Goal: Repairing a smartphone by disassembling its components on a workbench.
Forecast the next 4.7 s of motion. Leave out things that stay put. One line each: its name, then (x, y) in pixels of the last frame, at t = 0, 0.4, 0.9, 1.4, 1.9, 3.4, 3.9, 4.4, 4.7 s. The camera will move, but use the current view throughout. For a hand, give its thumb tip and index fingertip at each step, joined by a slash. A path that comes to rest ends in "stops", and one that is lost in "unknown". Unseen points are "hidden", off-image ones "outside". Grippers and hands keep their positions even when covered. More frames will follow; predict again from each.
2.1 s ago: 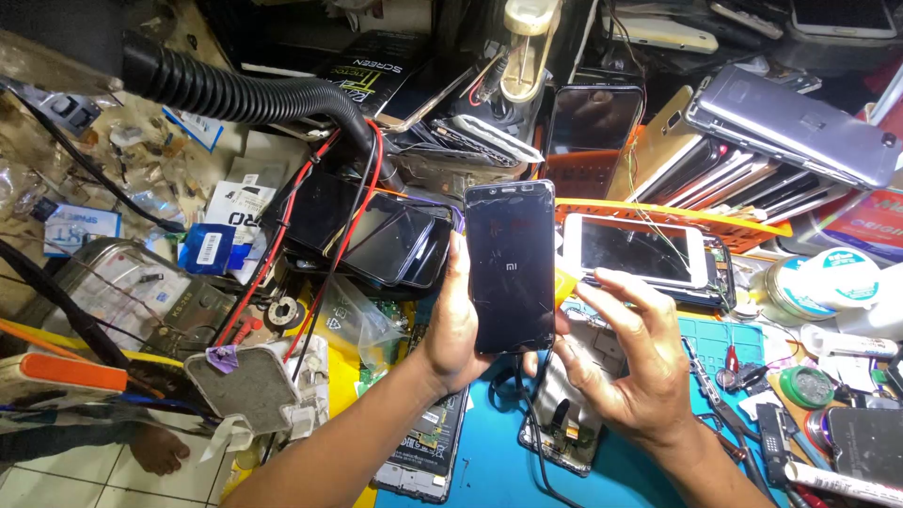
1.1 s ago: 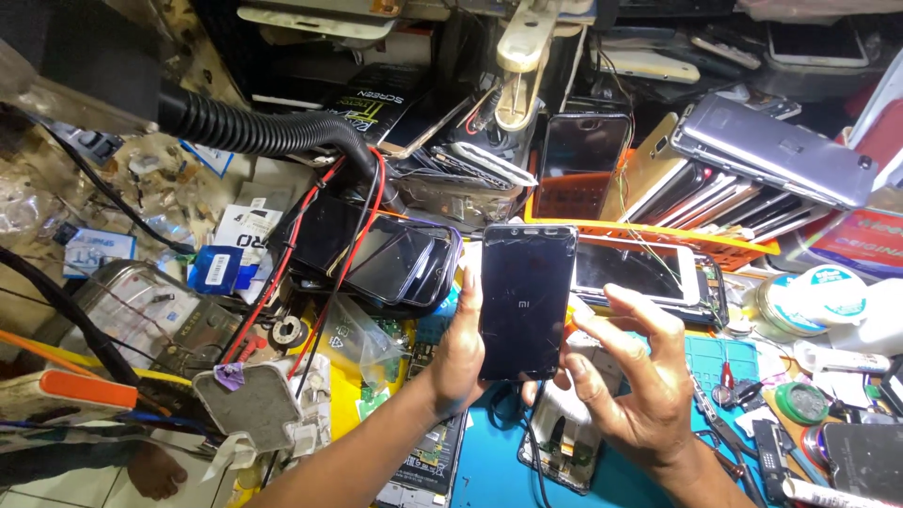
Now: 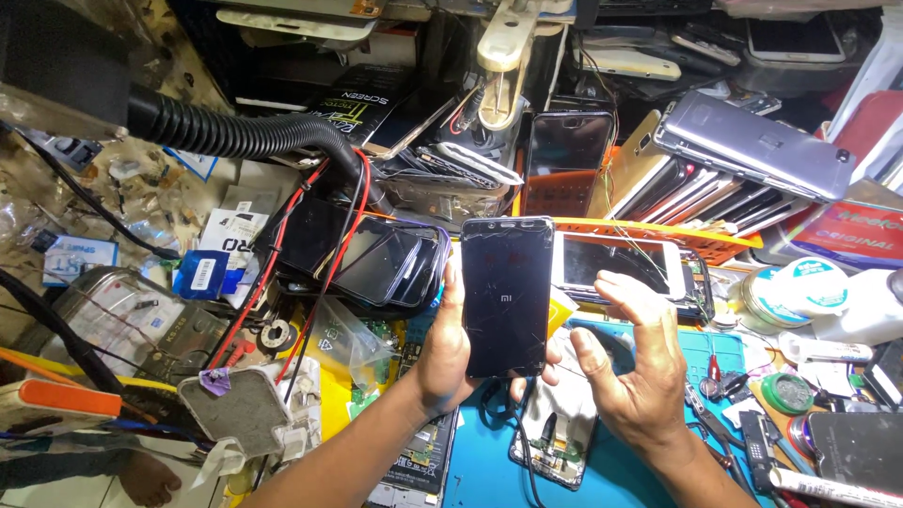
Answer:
left hand: (448, 270)/(558, 306) (450, 266)/(558, 296) (446, 265)/(558, 298) (443, 257)/(539, 251) (445, 261)/(550, 305) (446, 259)/(547, 271) (448, 261)/(553, 291) (450, 269)/(485, 250) (452, 266)/(549, 275)
right hand: (580, 337)/(602, 288) (566, 349)/(582, 305) (569, 346)/(583, 306) (562, 346)/(575, 308) (559, 351)/(565, 314) (549, 361)/(556, 323) (551, 362)/(559, 323) (544, 371)/(547, 334) (552, 365)/(556, 325)

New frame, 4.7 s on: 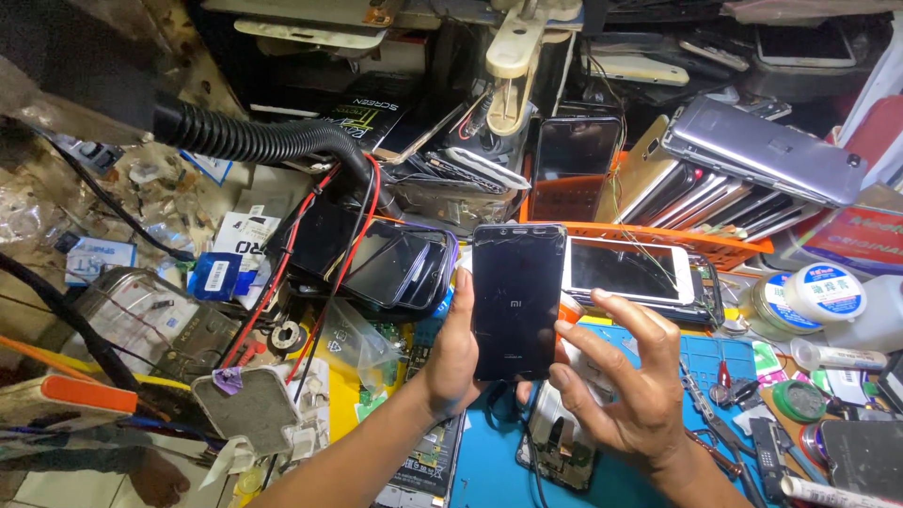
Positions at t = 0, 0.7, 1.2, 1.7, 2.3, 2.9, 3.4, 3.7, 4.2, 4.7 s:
left hand: (460, 269)/(557, 278) (452, 263)/(544, 260) (464, 266)/(556, 296) (463, 269)/(567, 312) (466, 273)/(568, 308) (463, 274)/(569, 320) (462, 271)/(565, 320) (465, 268)/(564, 311) (462, 266)/(559, 278) (463, 267)/(555, 272)
right hand: (559, 368)/(564, 329) (551, 373)/(549, 340) (558, 361)/(553, 327) (566, 359)/(575, 316) (565, 363)/(573, 318) (576, 353)/(588, 311) (572, 359)/(581, 317) (566, 363)/(573, 326) (555, 376)/(560, 336) (556, 375)/(557, 336)

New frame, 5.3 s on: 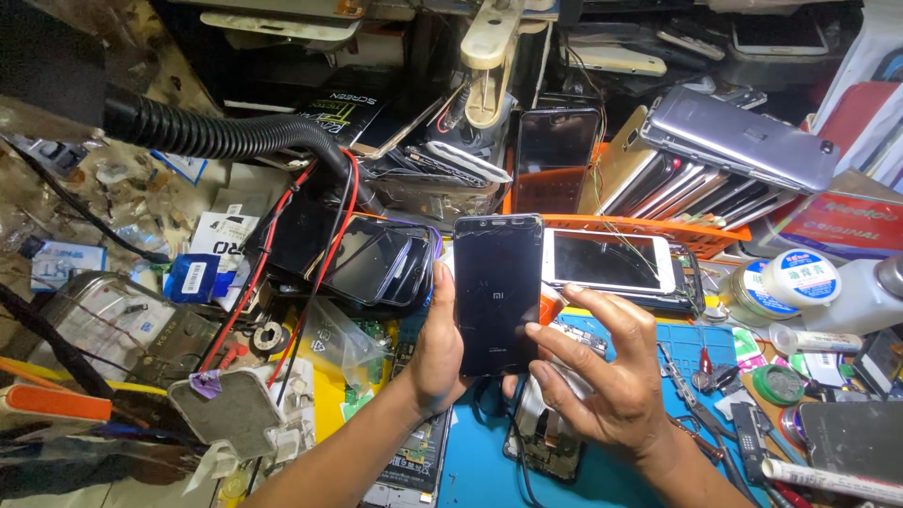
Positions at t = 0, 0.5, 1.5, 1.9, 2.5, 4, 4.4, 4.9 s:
left hand: (434, 263)/(534, 269) (431, 264)/(543, 312) (446, 267)/(548, 304) (447, 267)/(550, 306) (447, 266)/(547, 294) (446, 268)/(548, 310) stops
right hand: (539, 365)/(535, 329) (576, 360)/(588, 315) (553, 354)/(551, 312) (552, 355)/(558, 310) (546, 357)/(555, 308) (552, 349)/(550, 306) (562, 341)/(548, 305) (554, 347)/(547, 306)

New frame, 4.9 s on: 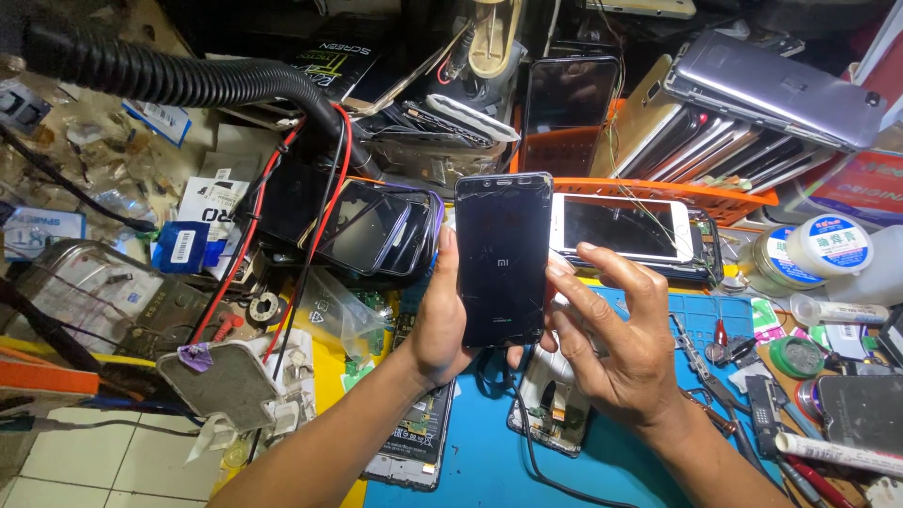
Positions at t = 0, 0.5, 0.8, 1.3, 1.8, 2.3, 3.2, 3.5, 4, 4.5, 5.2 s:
black Xiaomi smartphone with cracked screen: (504, 261) (466, 239) (477, 246) (472, 246) (480, 249) (480, 252) (504, 267) (503, 265) stops
left hand: (447, 233)/(553, 270) (397, 221)/(521, 253) (408, 228)/(528, 255) (407, 229)/(522, 256) (412, 230)/(530, 257) (413, 231)/(532, 256) (443, 236)/(535, 224) (440, 233)/(535, 230) (442, 230)/(529, 217) (438, 227)/(523, 208) (439, 229)/(523, 211)
right hand: (560, 314)/(555, 272) (503, 366)/(521, 354) (504, 363)/(510, 351) (506, 364)/(511, 364) (506, 364)/(512, 363) (505, 369)/(510, 363) (545, 336)/(554, 287) (544, 334)/(553, 286) (544, 332)/(551, 283) (544, 328)/(552, 282) (553, 320)/(549, 280)

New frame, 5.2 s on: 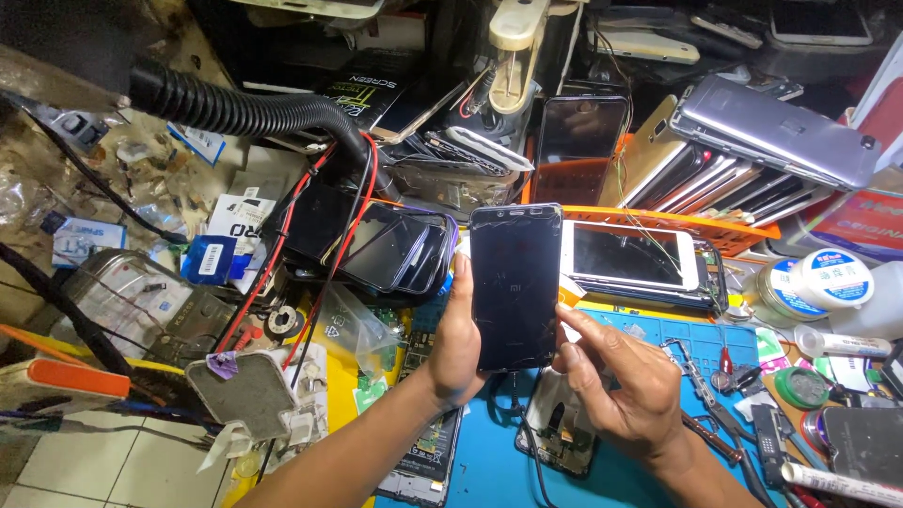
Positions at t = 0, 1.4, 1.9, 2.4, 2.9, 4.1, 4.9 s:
left hand: (457, 257)/(537, 242) (456, 258)/(526, 235) (456, 256)/(521, 233) (459, 255)/(542, 243) (459, 257)/(534, 242) (458, 256)/(546, 247) (457, 257)/(539, 241)

